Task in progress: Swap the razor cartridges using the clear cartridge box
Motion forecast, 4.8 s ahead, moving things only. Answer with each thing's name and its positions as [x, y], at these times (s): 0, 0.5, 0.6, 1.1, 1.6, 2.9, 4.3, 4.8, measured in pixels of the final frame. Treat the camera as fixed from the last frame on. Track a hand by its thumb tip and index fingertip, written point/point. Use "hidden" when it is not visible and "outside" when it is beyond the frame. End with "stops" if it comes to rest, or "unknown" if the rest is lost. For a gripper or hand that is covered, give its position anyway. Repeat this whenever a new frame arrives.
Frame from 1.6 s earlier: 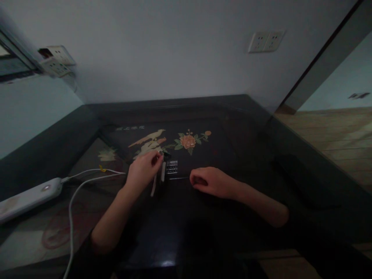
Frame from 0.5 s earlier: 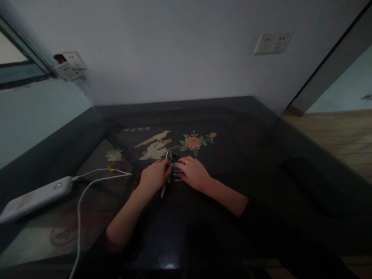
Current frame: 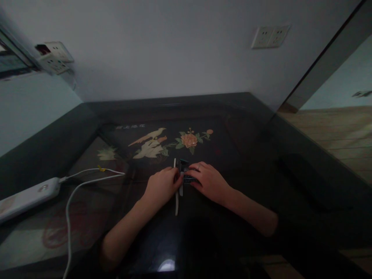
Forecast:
white toothbrush: [177, 190] [177, 186] [177, 185] [182, 176] stops
gray and black razor handle: [181, 181] [185, 177] [186, 177] [200, 179] [216, 170] [206, 183] [208, 189] [209, 188]
black and green razor cartridge: [184, 162] [191, 164] [192, 164] [208, 163] [233, 163] [197, 181] [196, 186] [192, 185]
clear cartridge box: [189, 177] [196, 180] [197, 179] [198, 176] [199, 173] stops
left hand: [181, 175]/[177, 180] [185, 180]/[180, 183] [184, 178]/[180, 183] [202, 181]/[197, 187] [190, 173]/[194, 176] [199, 192]/[200, 169] [195, 195]/[199, 180] [195, 204]/[193, 177]
right hand: [192, 182]/[185, 175] [200, 187]/[192, 178] [201, 187]/[193, 178] [201, 174]/[194, 174] [217, 167]/[209, 172] [205, 177]/[210, 195] [207, 182]/[217, 200] [208, 180]/[217, 199]

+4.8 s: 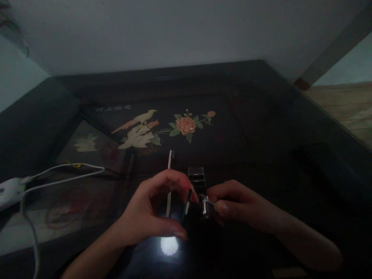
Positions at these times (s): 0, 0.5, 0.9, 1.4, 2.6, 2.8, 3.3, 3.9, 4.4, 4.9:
white toothbrush: [169, 190] [169, 190] [169, 190] [169, 190] [169, 190] [169, 190] [169, 190] [172, 171] [213, 229] [209, 206]
gray and black razor handle: [213, 206] [220, 164] [223, 162] [225, 175] stops
black and green razor cartridge: [187, 208] [185, 193] [190, 194] [198, 198] hidden hidden [149, 160] [117, 157] [164, 185] [165, 184]
left hand: [190, 245]/[189, 192] [192, 216]/[188, 181] [196, 212]/[190, 180] [204, 212]/[196, 186] [195, 198]/[203, 183] [195, 201]/[202, 187] [144, 166]/[155, 154] [101, 161]/[131, 151] [153, 196]/[177, 174] [154, 192]/[180, 173]
right hand: [213, 205]/[224, 224] [213, 169]/[216, 170] [219, 163]/[216, 150] [217, 165]/[215, 152] [202, 192]/[208, 199] [200, 196]/[207, 202] [177, 188]/[176, 186] [183, 174]/[177, 171] [217, 218]/[206, 212] [216, 209]/[209, 209]

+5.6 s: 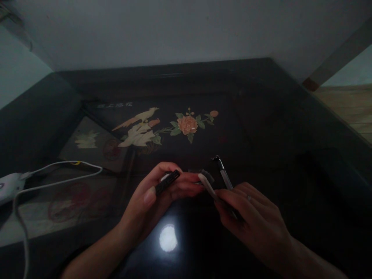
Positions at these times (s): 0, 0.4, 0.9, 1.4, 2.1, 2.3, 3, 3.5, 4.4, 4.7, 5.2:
white toothbrush: [216, 198] [223, 197] [225, 202] [216, 209] [211, 213] [214, 199] [210, 218] [212, 209] [213, 206] [207, 222] [214, 208]
black and green razor cartridge: [167, 182] [170, 182] [183, 194] [178, 199] [181, 195] [182, 200] [182, 203] [181, 211] [180, 205] [183, 196] [182, 207]
left hand: [158, 189]/[180, 173] [163, 189]/[182, 173] [178, 212]/[191, 185] [177, 212]/[191, 182] [181, 213]/[189, 181] [182, 214]/[188, 181] [186, 225]/[188, 184] [186, 229]/[186, 187] [182, 217]/[186, 183] [183, 215]/[186, 182] [183, 222]/[186, 184]
right hand: [220, 200]/[213, 198] [224, 198]/[218, 198] [226, 200]/[209, 188] [217, 211]/[199, 193] [220, 211]/[201, 195] [221, 209]/[205, 192] [220, 220]/[202, 206] [221, 218]/[204, 202] [221, 215]/[204, 200] [220, 222]/[201, 210] [221, 212]/[205, 196]

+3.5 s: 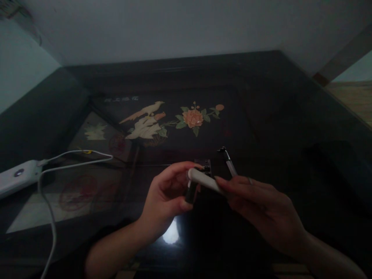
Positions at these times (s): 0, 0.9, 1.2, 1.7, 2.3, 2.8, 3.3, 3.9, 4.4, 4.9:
white toothbrush: [221, 189] [222, 187] [217, 200] [223, 187] [225, 185] [225, 191] [222, 203] [226, 194] [224, 203] [230, 186]
black and green razor cartridge: [192, 190] [190, 186] [192, 178] [192, 187] [193, 188] [190, 188] [192, 178] [192, 188] [195, 180] [194, 188]
left hand: [197, 205]/[196, 170] [192, 196]/[195, 167] [193, 194]/[195, 166] [194, 198]/[195, 167] [194, 201]/[195, 168] [193, 204]/[196, 167] [195, 199]/[196, 165] [197, 202]/[196, 166] [198, 200]/[198, 167] [201, 205]/[198, 168]
right hand: [229, 202]/[214, 182] [229, 199]/[214, 181] [227, 204]/[211, 189] [228, 196]/[215, 177] [229, 195]/[215, 176] [226, 195]/[212, 191] [223, 201]/[206, 198] [225, 197]/[208, 193] [223, 201]/[207, 197] [228, 191]/[211, 186]

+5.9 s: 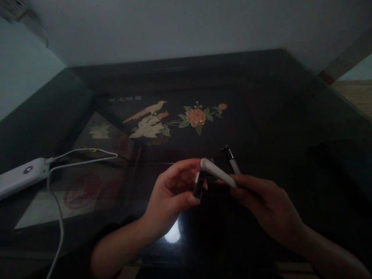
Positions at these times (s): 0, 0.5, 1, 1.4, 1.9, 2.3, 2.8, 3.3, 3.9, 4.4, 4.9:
white toothbrush: [232, 184] [228, 201] [232, 189] [229, 203] [238, 182] [245, 181] [244, 181] [247, 207] [245, 226] [253, 196] [257, 186]
black and green razor cartridge: [199, 184] [198, 177] [198, 185] [201, 180] [192, 170] [181, 172] [185, 207] [217, 192] [218, 192] [225, 187] [227, 199]
left hand: [204, 199]/[202, 164] [204, 201]/[203, 163] [206, 203]/[203, 164] [205, 202]/[203, 166] [192, 181]/[200, 157] [167, 166]/[199, 178] [168, 206]/[203, 211] [221, 212]/[218, 190] [228, 208]/[218, 193] [223, 194]/[216, 189] [216, 197]/[214, 200]
right hand: [231, 190]/[214, 186] [227, 199]/[212, 195] [231, 192]/[216, 189] [228, 202]/[214, 200] [234, 187]/[222, 186] [232, 188]/[227, 186] [229, 189]/[228, 188] [232, 193]/[222, 191] [231, 207]/[218, 203] [237, 190]/[231, 188] [228, 195]/[234, 197]

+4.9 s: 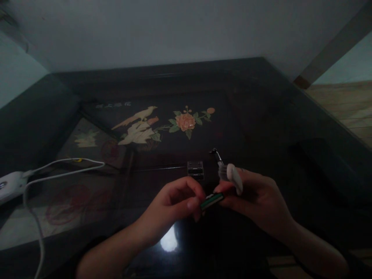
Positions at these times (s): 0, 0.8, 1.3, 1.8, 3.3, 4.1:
white toothbrush: [238, 186] [227, 202] [228, 206] [234, 196] [232, 213] [234, 207]
black and green razor cartridge: [212, 201] [202, 221] [201, 227] [207, 209] stops
left hand: [200, 200]/[200, 203] [206, 200]/[207, 230] [205, 208]/[211, 227] [198, 207]/[218, 203] [207, 225]/[213, 201] [207, 226]/[212, 200]
right hand: [213, 197]/[218, 199] [213, 211]/[212, 210] [214, 211]/[208, 212] [216, 203]/[217, 205] [217, 205]/[207, 204] [216, 203]/[208, 199]

